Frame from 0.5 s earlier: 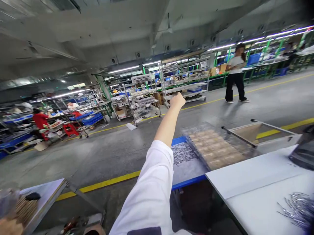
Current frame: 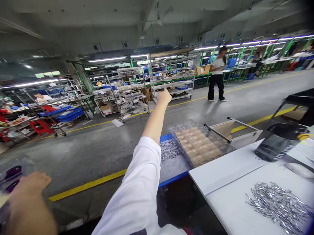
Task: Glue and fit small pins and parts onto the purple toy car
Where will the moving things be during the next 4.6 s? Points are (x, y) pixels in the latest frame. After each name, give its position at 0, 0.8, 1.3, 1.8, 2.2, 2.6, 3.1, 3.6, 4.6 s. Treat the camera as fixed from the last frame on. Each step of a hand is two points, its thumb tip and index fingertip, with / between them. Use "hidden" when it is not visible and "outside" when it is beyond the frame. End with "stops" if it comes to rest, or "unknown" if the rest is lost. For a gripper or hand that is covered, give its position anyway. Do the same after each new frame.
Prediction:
left hand: (174, 93)/(171, 91) outside outside outside outside outside outside outside outside

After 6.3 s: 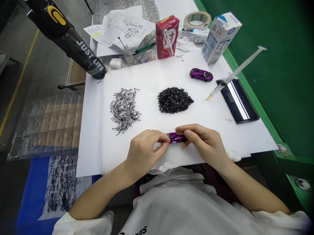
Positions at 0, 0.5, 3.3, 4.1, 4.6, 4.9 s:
purple toy car: (201, 75) (201, 75) (201, 75) (166, 141) (171, 139) (171, 140)
glue syringe: (235, 74) (235, 74) (235, 74) (235, 74) (226, 79) (273, 68)
left hand: (165, 139)/(169, 142) (167, 141)/(171, 146) (173, 160)/(180, 160) unknown

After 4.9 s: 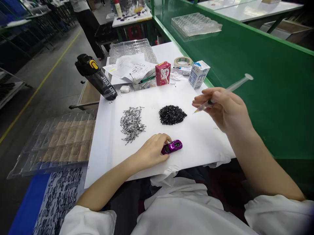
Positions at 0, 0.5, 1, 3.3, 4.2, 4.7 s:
glue syringe: (222, 95) (198, 130) (196, 133) (192, 134) (199, 90) (199, 90)
left hand: (166, 154)/(170, 144) (164, 145)/(166, 141) stops
right hand: (212, 92)/(202, 95) (218, 127)/(200, 139) (209, 129)/(196, 140) (194, 125)/(186, 148) (184, 121)/(183, 122) (182, 118)/(183, 120)

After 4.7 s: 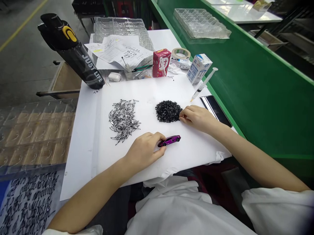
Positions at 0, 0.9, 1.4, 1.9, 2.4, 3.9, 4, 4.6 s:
white wiping cloth: (161, 179) (161, 179) (161, 179) (161, 179) (161, 179) (161, 184) (160, 184) (177, 192)
left hand: (162, 146)/(164, 140) (163, 147)/(164, 141) (164, 147)/(164, 141) (164, 147)/(164, 141) (164, 146)/(164, 141) (155, 193)/(153, 182) (153, 193)/(150, 192) (188, 191)/(184, 185)
right hand: (181, 116)/(181, 117) (184, 119)/(183, 120) (170, 145)/(167, 145) (169, 144)/(167, 145) (170, 144)/(167, 146) (152, 134)/(151, 135) (169, 167)/(168, 169) (187, 188)/(183, 189)

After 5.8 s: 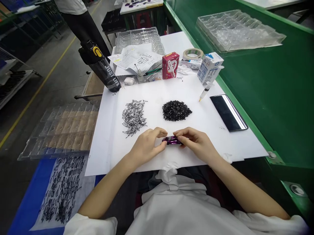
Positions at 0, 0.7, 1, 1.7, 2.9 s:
left hand: (165, 143)/(167, 136) (168, 140)/(169, 139) (164, 141)/(168, 141) (165, 142)/(168, 143) (168, 145)/(171, 143)
right hand: (178, 136)/(175, 137) (176, 134)/(173, 137) (175, 136)/(170, 138) (181, 132)/(182, 135) (182, 139)/(181, 142)

